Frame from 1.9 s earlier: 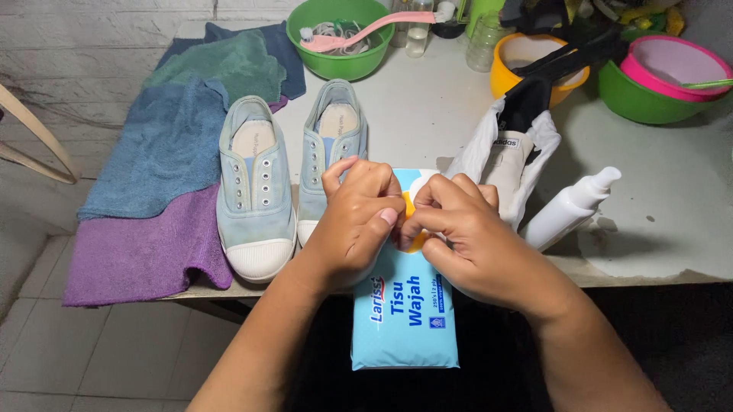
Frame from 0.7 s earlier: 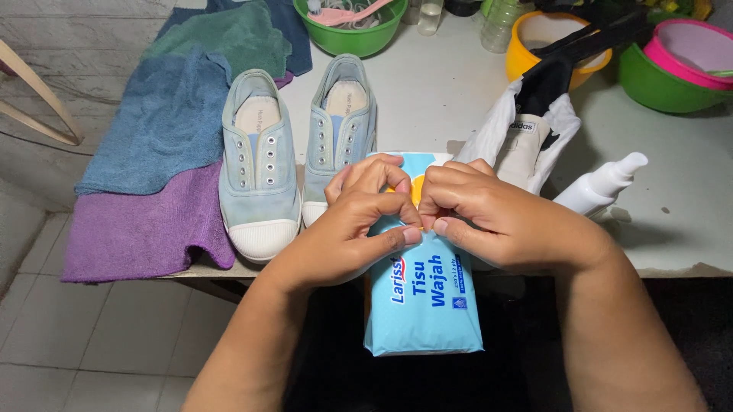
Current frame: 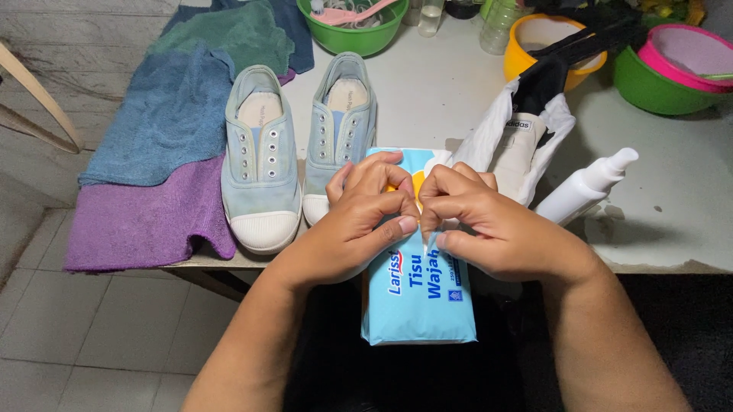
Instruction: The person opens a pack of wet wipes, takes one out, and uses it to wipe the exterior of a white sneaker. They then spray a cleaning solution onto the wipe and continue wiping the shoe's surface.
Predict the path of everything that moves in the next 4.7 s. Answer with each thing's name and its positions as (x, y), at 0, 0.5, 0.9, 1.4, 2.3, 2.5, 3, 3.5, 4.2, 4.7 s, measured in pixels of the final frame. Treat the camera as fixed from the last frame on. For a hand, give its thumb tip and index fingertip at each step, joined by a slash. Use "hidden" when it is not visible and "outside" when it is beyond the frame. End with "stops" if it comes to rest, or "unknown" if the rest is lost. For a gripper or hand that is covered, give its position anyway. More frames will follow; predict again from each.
left hand: (414, 222)/(416, 233) (411, 256)/(422, 262) (406, 253)/(412, 262) (412, 289)/(420, 294) (413, 262)/(406, 297) (412, 259)/(404, 294) (408, 257)/(412, 296) (404, 262)/(401, 287) (411, 283)/(397, 301) (414, 276)/(401, 285)
right hand: (440, 243)/(429, 247) (441, 254)/(433, 258) (437, 289)/(428, 284) (437, 293)/(439, 289) (435, 311)/(441, 315) (436, 311)/(443, 315) (421, 344)/(434, 337) (419, 217)/(437, 214) (456, 206)/(445, 126) (417, 158)/(416, 149)

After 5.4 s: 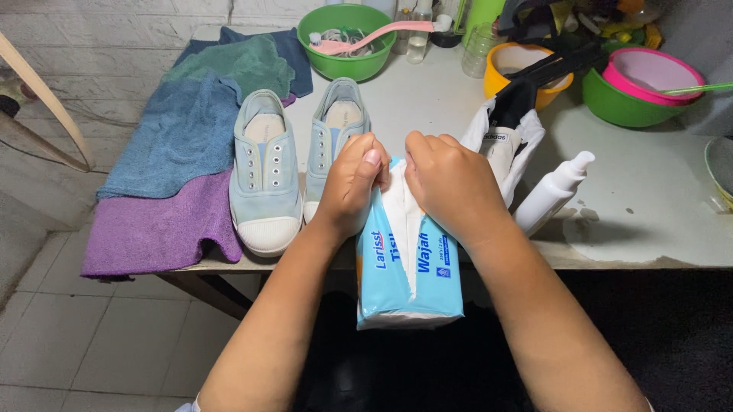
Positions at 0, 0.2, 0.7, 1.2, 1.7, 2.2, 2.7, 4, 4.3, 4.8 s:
blue tissue pack with duck print: (407, 238) (402, 237) (406, 269) (409, 275) (406, 276) (400, 274) (397, 268) (397, 252) (395, 256) (395, 261)
left hand: (373, 148)/(382, 184) (354, 149)/(371, 188) (391, 213)/(348, 152) (403, 196)/(372, 187) (381, 202)/(358, 209) (366, 195)/(354, 199) (357, 190)/(346, 204) (407, 312)/(397, 313) (383, 345)/(395, 323) (395, 334)/(375, 331)
right hand: (410, 154)/(416, 165) (419, 149)/(423, 158) (420, 173)/(417, 179) (419, 179)/(415, 187) (406, 181)/(405, 183) (394, 185)/(392, 183) (412, 169)/(412, 175) (414, 328)/(410, 312) (407, 322)/(421, 317) (404, 347)/(423, 334)

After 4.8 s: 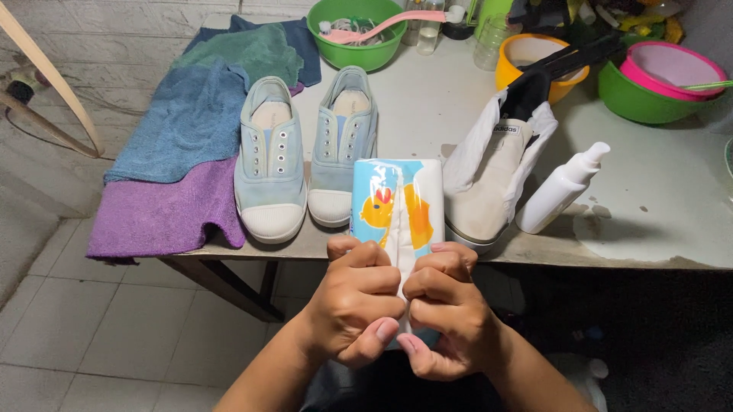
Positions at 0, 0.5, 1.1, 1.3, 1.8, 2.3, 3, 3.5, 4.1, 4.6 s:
blue tissue pack with duck print: (396, 251) (400, 245) (401, 272) (404, 284) (652, 300) outside (713, 191) stops
white spray bottle: (560, 190) (560, 190) (560, 190) (560, 190) (560, 190) (560, 190) (560, 190) (575, 185) (568, 159) (576, 154)
left hand: (393, 323)/(374, 321) (356, 276)/(349, 299) (361, 237)/(335, 185) (364, 252)/(334, 198) (685, 364)/(563, 215) (719, 210)/(618, 163) (498, 237)/(500, 193) (489, 263)/(451, 179) (464, 211)/(446, 157) (448, 216)/(437, 185)
right hand: (403, 338)/(423, 327) (406, 308)/(445, 317) (410, 353)/(430, 321) (399, 354)/(429, 304) outside/(700, 327) (693, 224)/(719, 145) (552, 211)/(599, 162) (549, 194)/(544, 179) (541, 181)/(564, 163) (537, 228)/(553, 220)

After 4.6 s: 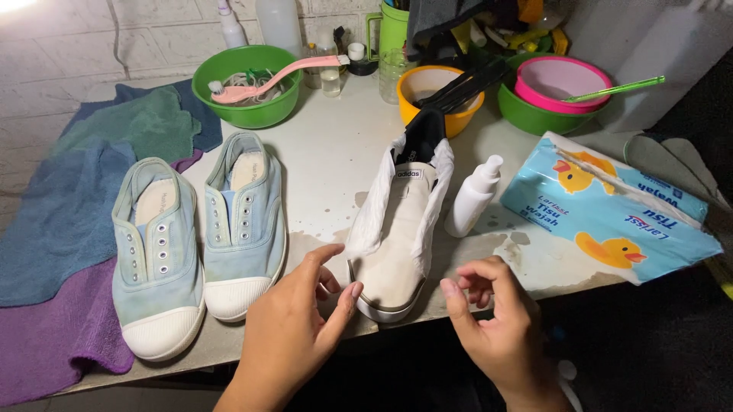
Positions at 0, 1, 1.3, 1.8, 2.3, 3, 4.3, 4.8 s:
white spray bottle: (473, 198) (473, 198) (480, 188) (496, 141) (559, 137) (483, 213) (488, 217) (488, 217)
white Adidas sneaker: (403, 215) (403, 214) (405, 213) (404, 214) (420, 242) (382, 259) (382, 259) (378, 268)
left hand: (355, 289)/(340, 254) (442, 177)/(429, 162) (443, 176)/(432, 165) (433, 175)/(426, 176) (435, 262)/(436, 260) (345, 295)/(371, 217) (287, 383)/(264, 295) (311, 276)/(316, 233)
right hand: (449, 286)/(462, 274) (446, 337)/(451, 344) (458, 206)/(492, 167) (478, 148)/(531, 96) (543, 144)/(570, 112) (467, 225)/(486, 196) (474, 377)/(481, 300) (461, 248)/(404, 217)

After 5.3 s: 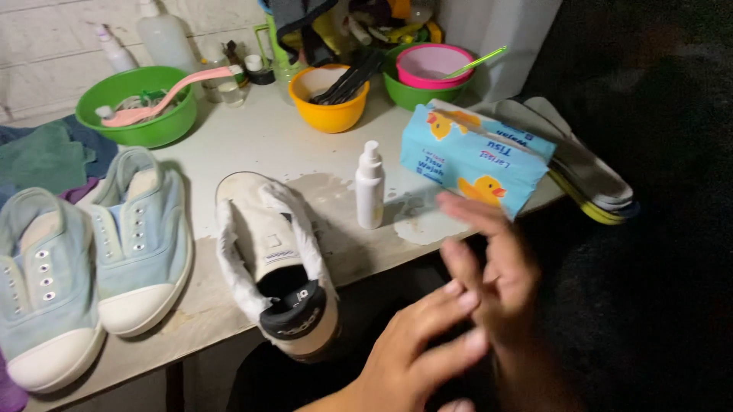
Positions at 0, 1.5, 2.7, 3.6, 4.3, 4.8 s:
blue tissue pack with duck print: (475, 154) (467, 181) (458, 183) stops
white tissue sheet: hidden hidden (632, 123) (460, 354) (405, 388) (408, 390)
left hand: (447, 387)/(466, 346) (474, 229)/(418, 181) (488, 234)/(434, 184) outside/(422, 373) (366, 407)/(390, 383) outside
right hand: (456, 241)/(442, 210) (467, 183)/(453, 167) (696, 171)/(707, 55) (539, 297)/(509, 294) (473, 366)/(450, 334) (445, 339)/(423, 336)

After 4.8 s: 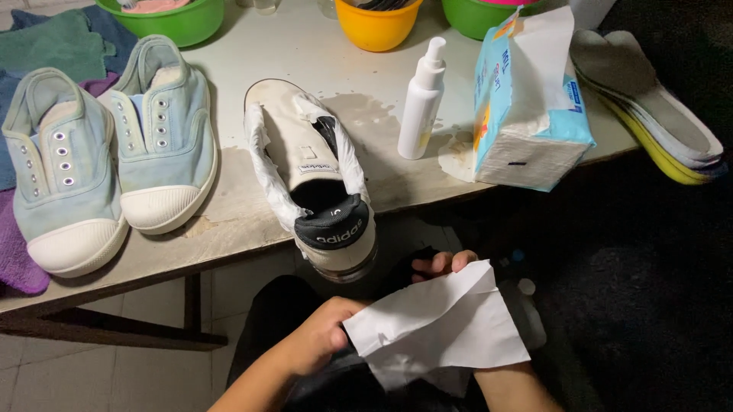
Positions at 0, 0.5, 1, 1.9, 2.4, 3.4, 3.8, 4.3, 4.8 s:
white tissue sheet: (438, 320) (420, 314) (422, 327) (400, 342) (400, 326) (388, 341) (375, 338) (372, 323) (360, 356)
left hand: (345, 331)/(372, 343) (355, 297)/(364, 300) (384, 371)/(370, 314) (336, 372)/(322, 361) (330, 370)/(328, 359) (311, 369)/(338, 338) (307, 361)/(319, 294) (326, 366)/(328, 335) (294, 356)/(293, 353)
right hand: (481, 277)/(456, 272) (493, 262)/(446, 248) (457, 299)/(471, 246) (467, 289)/(473, 275) (472, 323)/(464, 310) (465, 329)/(437, 317) (445, 326)/(416, 312) (430, 352)/(425, 319) (444, 312)/(437, 313)

